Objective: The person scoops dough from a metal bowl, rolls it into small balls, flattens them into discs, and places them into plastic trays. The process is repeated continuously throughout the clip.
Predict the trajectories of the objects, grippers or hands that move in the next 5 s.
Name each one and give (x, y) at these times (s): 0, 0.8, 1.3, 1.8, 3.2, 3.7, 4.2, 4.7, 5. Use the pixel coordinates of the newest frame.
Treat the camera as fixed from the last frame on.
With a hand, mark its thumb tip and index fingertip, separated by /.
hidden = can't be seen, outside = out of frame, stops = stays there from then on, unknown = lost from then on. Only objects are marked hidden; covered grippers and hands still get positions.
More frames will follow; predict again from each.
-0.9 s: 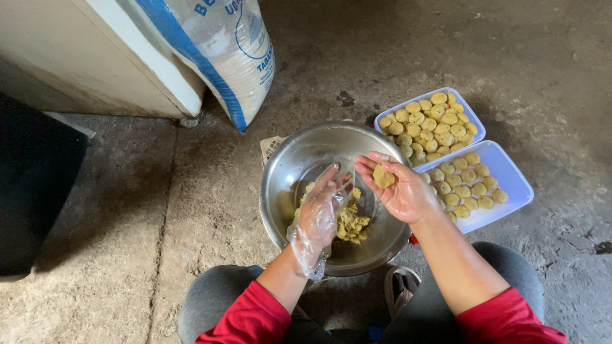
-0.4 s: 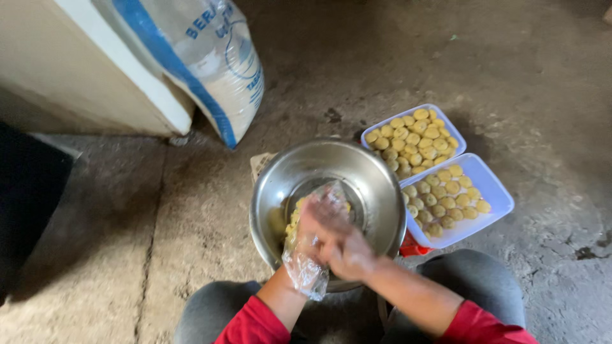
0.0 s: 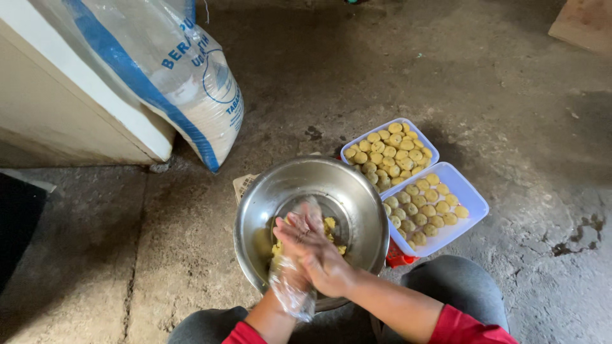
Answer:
yellow dough piece: hidden hidden (304, 247) (399, 203) hidden hidden hidden hidden hidden
yellow dough piece: hidden hidden hidden hidden (306, 216) (311, 243) (329, 226) (354, 217) (348, 229)
left hand: (296, 224)/(293, 194) (309, 254)/(303, 213) (272, 214)/(303, 199) (276, 226)/(294, 209) (288, 233)/(287, 225) (301, 239)/(300, 232) (311, 235)/(305, 229) (321, 245)/(311, 218) (330, 240)/(324, 224)
right hand: (306, 239)/(282, 216) (297, 260)/(279, 237) (308, 252)/(302, 232) (383, 202)/(384, 191) (295, 212)/(286, 205) (305, 255)/(295, 232) (334, 218)/(323, 210) (357, 194)/(346, 203) (366, 193)/(350, 217)

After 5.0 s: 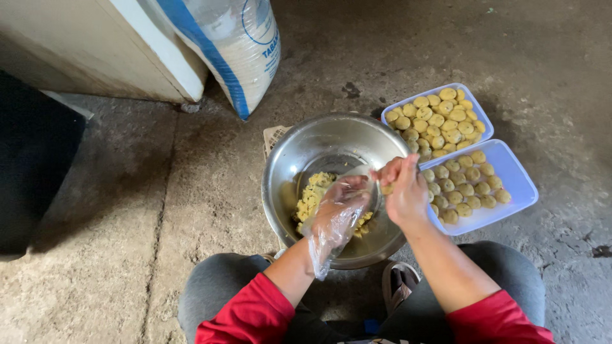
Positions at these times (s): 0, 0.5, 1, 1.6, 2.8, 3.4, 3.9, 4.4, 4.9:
yellow dough piece: (387, 188) (362, 193) hidden hidden (341, 210) (445, 185) hidden hidden hidden
left hand: (366, 196)/(361, 180) (357, 202)/(355, 193) (350, 184)/(354, 177) (321, 214)/(341, 186) (311, 168)/(350, 154) (307, 180)/(329, 171) (302, 178)/(325, 168) (289, 175)/(306, 169) (324, 191)/(328, 187)
right hand: (415, 152)/(392, 175) (348, 199)/(342, 178) (389, 165)/(379, 165) (330, 236)/(316, 195) (356, 205)/(351, 185) (426, 186)/(425, 178) (435, 211)/(449, 187) (343, 211)/(326, 173) (351, 182)/(348, 182)

